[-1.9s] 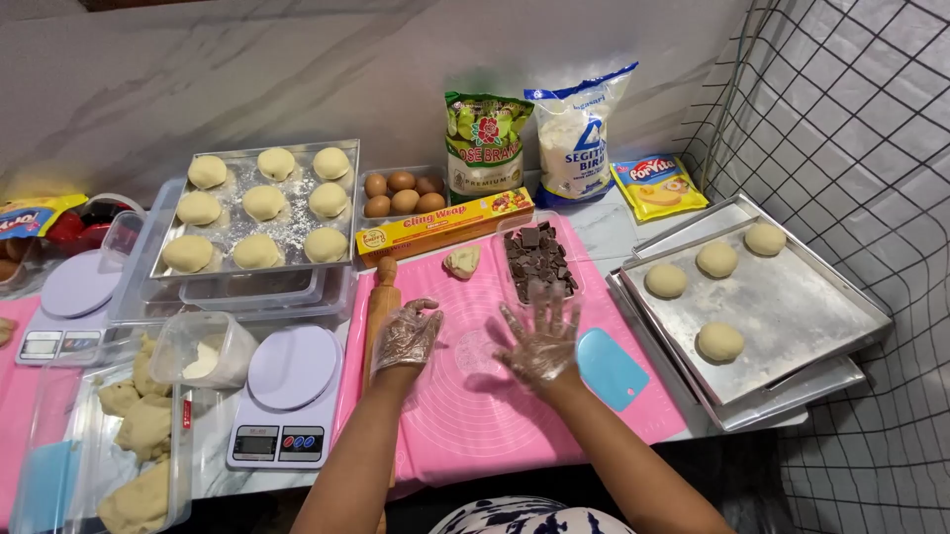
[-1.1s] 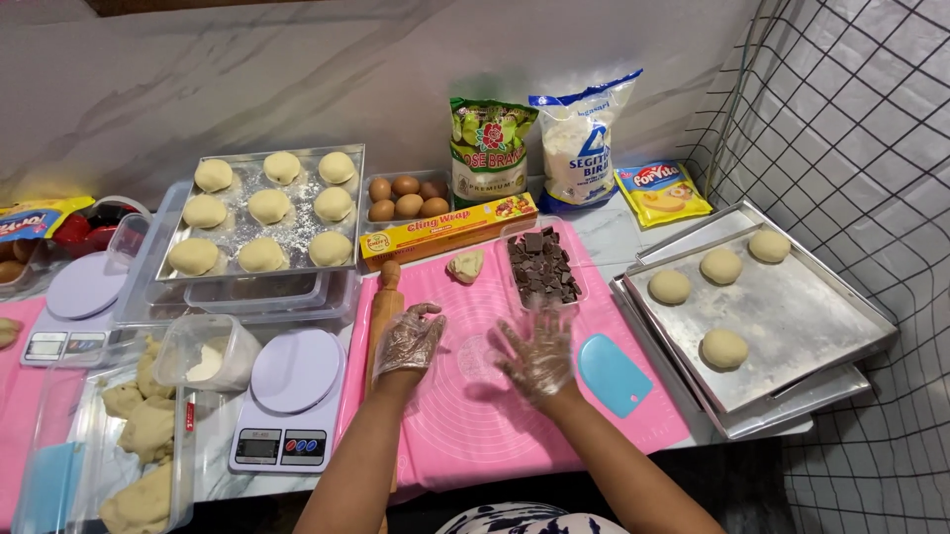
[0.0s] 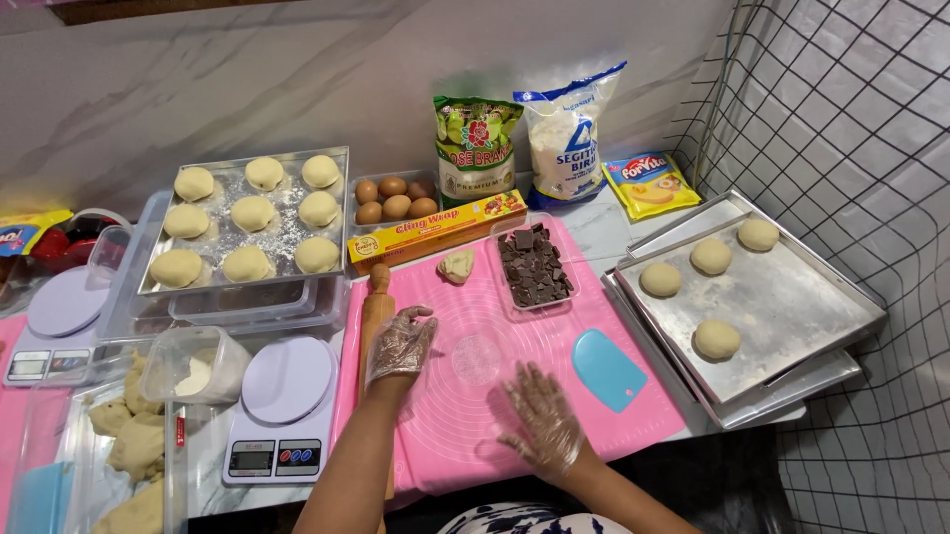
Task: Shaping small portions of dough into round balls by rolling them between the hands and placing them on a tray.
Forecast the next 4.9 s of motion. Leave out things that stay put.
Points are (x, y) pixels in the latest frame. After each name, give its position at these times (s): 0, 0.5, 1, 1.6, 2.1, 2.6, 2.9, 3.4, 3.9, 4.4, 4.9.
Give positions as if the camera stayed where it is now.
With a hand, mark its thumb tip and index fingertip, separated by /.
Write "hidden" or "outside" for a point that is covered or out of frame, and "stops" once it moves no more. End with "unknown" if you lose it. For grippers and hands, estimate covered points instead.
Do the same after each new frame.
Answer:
small dough ball: hidden hidden hidden hidden hidden hidden hidden hidden (512, 388) (509, 377) (506, 367)
right hand: (498, 431)/(508, 379) (425, 430)/(433, 372) (481, 358)/(493, 310) (496, 403)/(509, 354) (443, 430)/(442, 368) (480, 369)/(489, 319) (447, 445)/(443, 384) (466, 371)/(476, 325) (490, 419)/(497, 371) (432, 457)/(423, 408) (481, 379)/(496, 327)

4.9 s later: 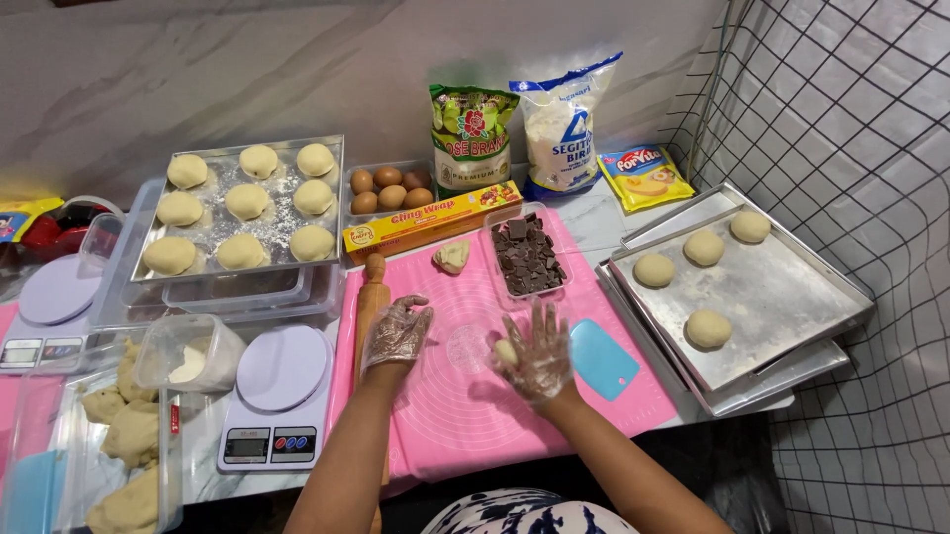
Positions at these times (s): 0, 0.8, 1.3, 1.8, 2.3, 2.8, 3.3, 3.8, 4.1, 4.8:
small dough ball: (506, 355) (502, 345) (500, 379) hidden hidden hidden hidden hidden hidden hidden
right hand: (481, 367)/(496, 315) (516, 347)/(508, 325) (483, 417)/(479, 390) (447, 393)/(451, 343) (482, 358)/(497, 308) (465, 429)/(474, 364) (436, 416)/(442, 360) (458, 354)/(466, 305) (448, 427)/(443, 367) (439, 427)/(444, 363)

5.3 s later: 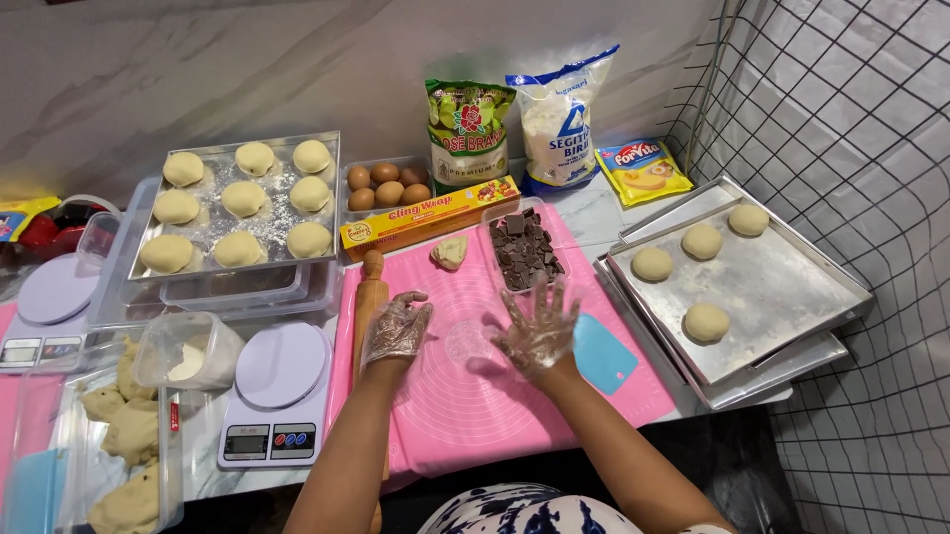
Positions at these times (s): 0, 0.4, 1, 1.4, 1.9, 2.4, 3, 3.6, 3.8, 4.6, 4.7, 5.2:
small dough ball: hidden hidden hidden (524, 363) hidden hidden hidden hidden (506, 353) stops
left hand: (440, 316)/(437, 306) (433, 308)/(430, 299) (440, 314)/(435, 306) (437, 315)/(434, 307) (433, 308)/(429, 299) (439, 315)/(436, 305) (439, 317)/(435, 308) (448, 320)/(443, 309) (476, 349)/(466, 316) (529, 394)/(520, 370) (535, 399)/(517, 358) (529, 396)/(526, 383)
right hand: (474, 356)/(486, 301) (478, 434)/(491, 366) (442, 410)/(441, 353) (545, 356)/(548, 340) (465, 412)/(459, 370) (481, 354)/(483, 329) (459, 413)/(454, 364) (454, 384)/(461, 335) (503, 325)/(511, 303) (572, 287)/(625, 246) (512, 291)/(555, 253) (492, 302)/(515, 255)

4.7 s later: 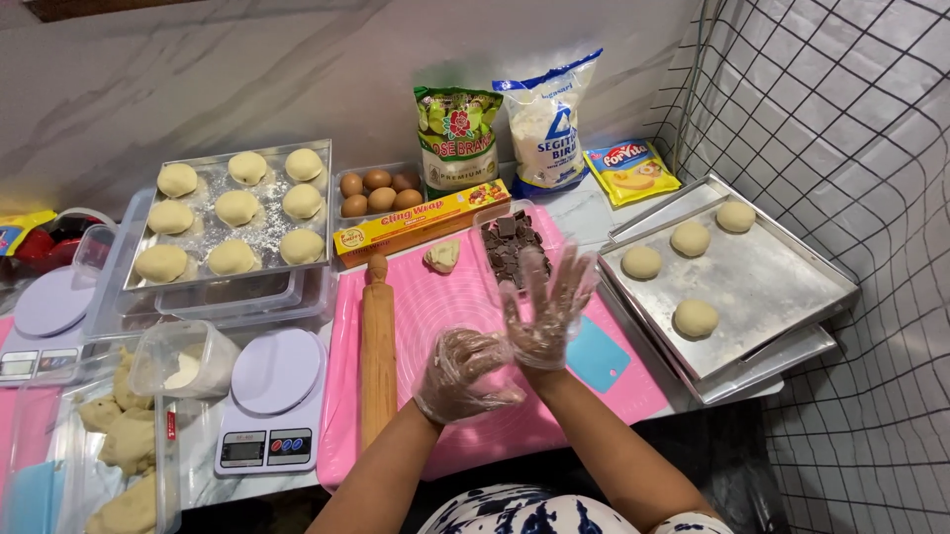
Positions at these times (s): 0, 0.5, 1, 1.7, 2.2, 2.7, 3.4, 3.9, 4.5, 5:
small dough ball: (497, 345) (497, 345) (497, 345) (494, 363) (491, 376) hidden hidden hidden hidden hidden
left hand: (527, 394)/(508, 354) (522, 393)/(520, 380) (423, 322)/(432, 329) (391, 278)/(379, 269) (386, 287)/(368, 264) (388, 279)/(380, 272) (388, 291)/(375, 272) (385, 276)/(376, 266) (389, 282)/(378, 271) (394, 282)/(383, 271)
right hand: (502, 288)/(542, 249) (483, 300)/(504, 253) (481, 300)/(495, 255) (466, 352)/(470, 303) (509, 363)/(502, 373) (444, 406)/(434, 369) (443, 423)/(450, 357) (426, 404)/(433, 339) (428, 377)/(436, 315) (483, 340)/(502, 287)

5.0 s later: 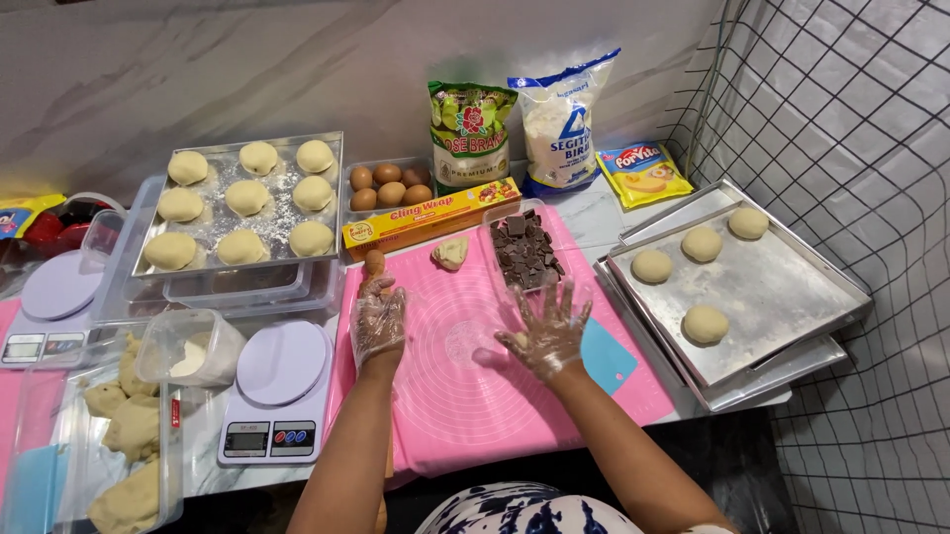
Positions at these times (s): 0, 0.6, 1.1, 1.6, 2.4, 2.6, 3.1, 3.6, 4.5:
right hand: (489, 340)/(509, 288) (496, 372)/(516, 317) (457, 441)/(463, 372) (444, 372)/(464, 304) (466, 375)/(476, 319) (484, 422)/(494, 365) (454, 373)/(462, 323) (507, 361)/(527, 312) (469, 367)/(478, 321)

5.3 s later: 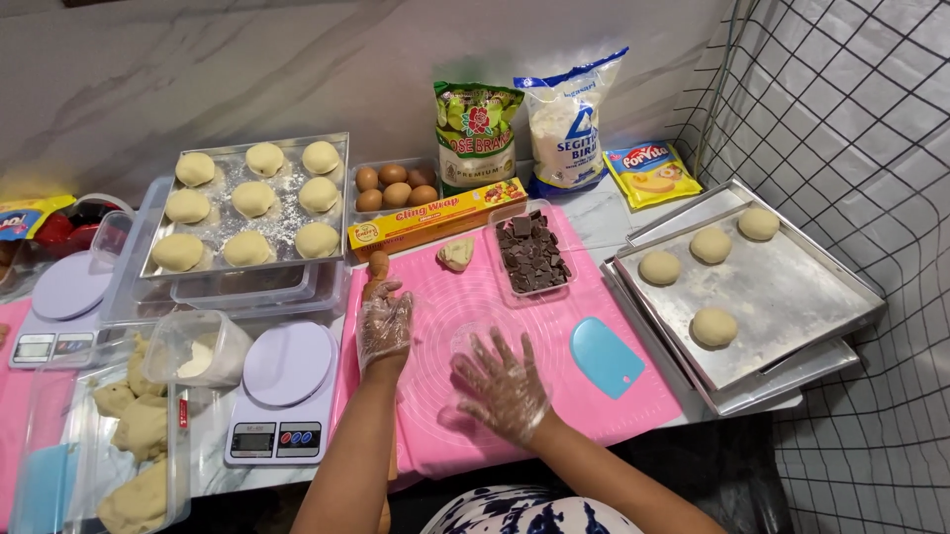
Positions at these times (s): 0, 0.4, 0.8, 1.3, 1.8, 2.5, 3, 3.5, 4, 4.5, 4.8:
left hand: (413, 290)/(400, 277) (412, 286)/(400, 274) (411, 289)/(399, 278) (413, 289)/(398, 274) (410, 295)/(396, 280) (413, 290)/(398, 274) (411, 297)/(400, 282) (413, 295)/(383, 264) (413, 296)/(399, 280) (412, 298)/(392, 276) (411, 297)/(391, 272)
right hand: (452, 404)/(454, 353) (503, 350)/(527, 305) (466, 427)/(478, 360) (458, 360)/(477, 309) (508, 386)/(532, 332) (511, 392)/(532, 339) (473, 427)/(485, 360) (479, 358)/(500, 304) (525, 386)/(555, 330) (483, 436)/(492, 370) (513, 396)/(549, 327)

